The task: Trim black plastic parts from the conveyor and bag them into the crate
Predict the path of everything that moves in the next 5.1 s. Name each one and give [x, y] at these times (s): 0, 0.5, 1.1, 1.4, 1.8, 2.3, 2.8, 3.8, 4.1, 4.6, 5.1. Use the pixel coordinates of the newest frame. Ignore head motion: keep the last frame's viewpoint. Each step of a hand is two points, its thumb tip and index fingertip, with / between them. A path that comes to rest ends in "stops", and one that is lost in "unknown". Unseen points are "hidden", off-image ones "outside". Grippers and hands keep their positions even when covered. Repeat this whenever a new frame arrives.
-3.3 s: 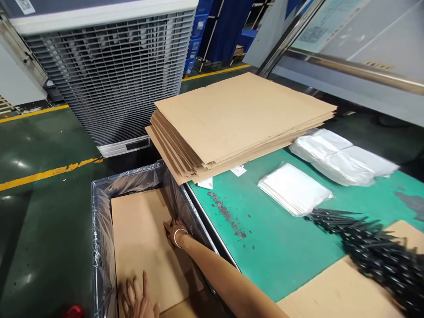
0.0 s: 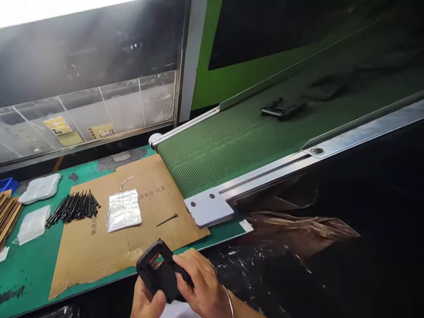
black plastic part: [161, 270] [152, 284] [138, 287] [131, 286] [129, 286] [130, 293] [131, 300] [120, 282] [119, 275] [125, 262] [131, 278]
thin black trimming tool: [167, 220] [167, 220] [167, 220] [167, 220] [167, 220] [167, 220] [167, 220] [166, 222] [168, 224] [141, 279] [148, 269]
left hand: [157, 289]/[157, 260] [151, 300]/[150, 275] [138, 302]/[141, 281] [133, 298]/[140, 282] [132, 295]/[139, 289] [135, 297]/[143, 290] [132, 301]/[141, 281] [117, 284]/[122, 274] [115, 274]/[118, 267] [124, 259]/[125, 255] [130, 276]/[130, 272]
right hand: [183, 273]/[174, 258] [166, 291]/[162, 270] [151, 291]/[145, 272] [151, 295]/[144, 267] [131, 270]/[122, 266] [120, 277]/[128, 279] [134, 274]/[129, 271] [169, 224]/[164, 223] [169, 226]/[167, 228] [139, 274]/[139, 283] [143, 266]/[149, 278]

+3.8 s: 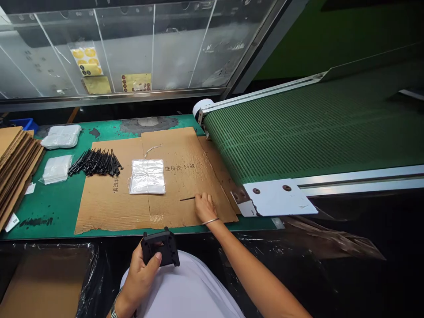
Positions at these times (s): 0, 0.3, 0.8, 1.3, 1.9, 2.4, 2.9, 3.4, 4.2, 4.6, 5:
black plastic part: [160, 248] [160, 242] [161, 230] [166, 245] [169, 251] [176, 256] [177, 253] [172, 252] [177, 301] [168, 291] [182, 268]
thin black trimming tool: [191, 198] [195, 201] [178, 249] [185, 241] [190, 255] [191, 259] [192, 266] [189, 247] [189, 264] outside [199, 264]
left hand: [160, 250]/[160, 240] [156, 240]/[156, 232] [161, 226]/[164, 223] [168, 243]/[169, 240] [175, 254]/[175, 245] [188, 252]/[185, 240] [189, 250]/[185, 238] [182, 241]/[175, 223] [177, 279]/[175, 261] [169, 271]/[166, 256] [183, 256]/[174, 229]
right hand: [200, 202]/[193, 199] [201, 204]/[196, 204] [189, 249]/[184, 255] [194, 242]/[194, 253] [207, 262]/[203, 271] [202, 266]/[202, 270] [209, 266]/[210, 274] [201, 252]/[203, 265] [205, 272]/[214, 288] outside [212, 292]/[203, 282]

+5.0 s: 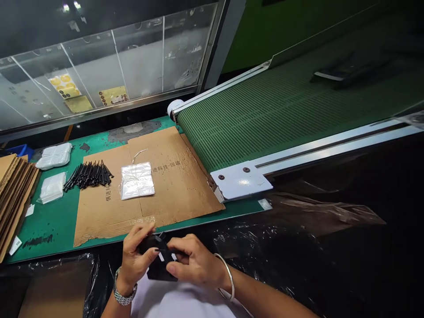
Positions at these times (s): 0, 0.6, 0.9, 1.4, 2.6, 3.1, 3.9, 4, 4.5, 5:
black plastic part: [160, 257] [154, 248] [147, 249] [148, 254] [125, 244] [151, 213] [143, 201] stops
thin black trimming tool: [174, 251] [166, 233] [166, 255] [161, 245] [177, 203] hidden hidden hidden hidden [185, 205]
clear plastic bag: hidden hidden hidden hidden hidden hidden hidden hidden [134, 182] [135, 201]
left hand: [156, 245]/[147, 222] [152, 231]/[150, 217] [148, 233]/[148, 231] [145, 239]/[141, 222] [143, 237]/[142, 240] [145, 232]/[144, 229] [126, 196]/[125, 193] [127, 195]/[126, 192] [135, 194]/[138, 189] [124, 191]/[129, 193]
right hand: [168, 267]/[172, 263] [170, 236]/[174, 242] [166, 256]/[177, 262] [166, 242]/[171, 255] [169, 221]/[165, 212] [157, 206]/[154, 203] [129, 187]/[131, 188] [128, 185]/[131, 187] [125, 174]/[127, 177] [127, 186]/[131, 193]

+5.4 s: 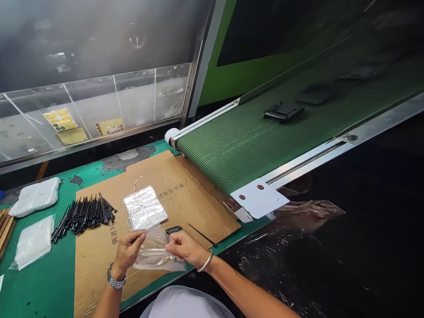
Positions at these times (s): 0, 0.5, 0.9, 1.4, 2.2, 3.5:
black plastic part: [175, 235] [175, 235] [175, 235] [175, 235] [176, 272] [182, 240]
clear plastic bag: [156, 250] [182, 247] [164, 241] [152, 245] [159, 249] [179, 245]
left hand: [145, 234]/[149, 232] [178, 258]/[172, 260] [156, 248]/[150, 245] [142, 255]/[144, 245] [151, 256]/[153, 252] [161, 237]/[150, 225]
right hand: [166, 246]/[174, 250] [168, 250]/[175, 255] [173, 229]/[179, 235] [159, 256]/[159, 256] [175, 263]/[175, 271] [182, 243]/[181, 245]

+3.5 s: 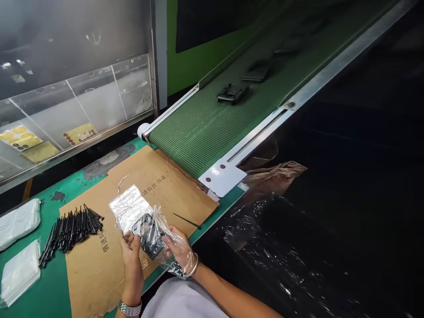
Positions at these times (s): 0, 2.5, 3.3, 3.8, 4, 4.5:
black plastic part: [233, 93] hidden [240, 92] [181, 200] [165, 245] [162, 263]

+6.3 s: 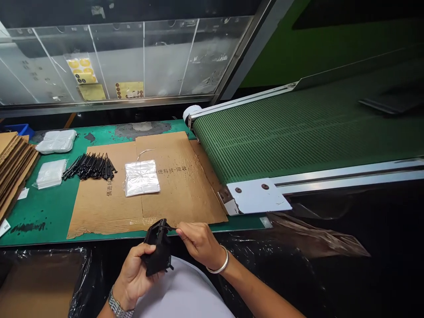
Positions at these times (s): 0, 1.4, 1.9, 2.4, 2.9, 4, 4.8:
black plastic part: [157, 247] [161, 259] [173, 291] [169, 290] [168, 269] [157, 245] [143, 249]
thin black trimming tool: [174, 229] [176, 240] [179, 255] [199, 295] [198, 252] [177, 265] [175, 209]
left hand: [155, 245]/[156, 240] [163, 246]/[160, 224] [160, 268]/[167, 251] [159, 268]/[166, 252] [165, 250]/[169, 236] [155, 226]/[157, 214] [149, 233]/[161, 222]
right hand: [179, 229]/[182, 242] [181, 241]/[186, 256] [184, 256]/[195, 269] [205, 285]/[216, 298] [204, 269]/[186, 262] [179, 264]/[187, 273] [180, 211]/[181, 219]

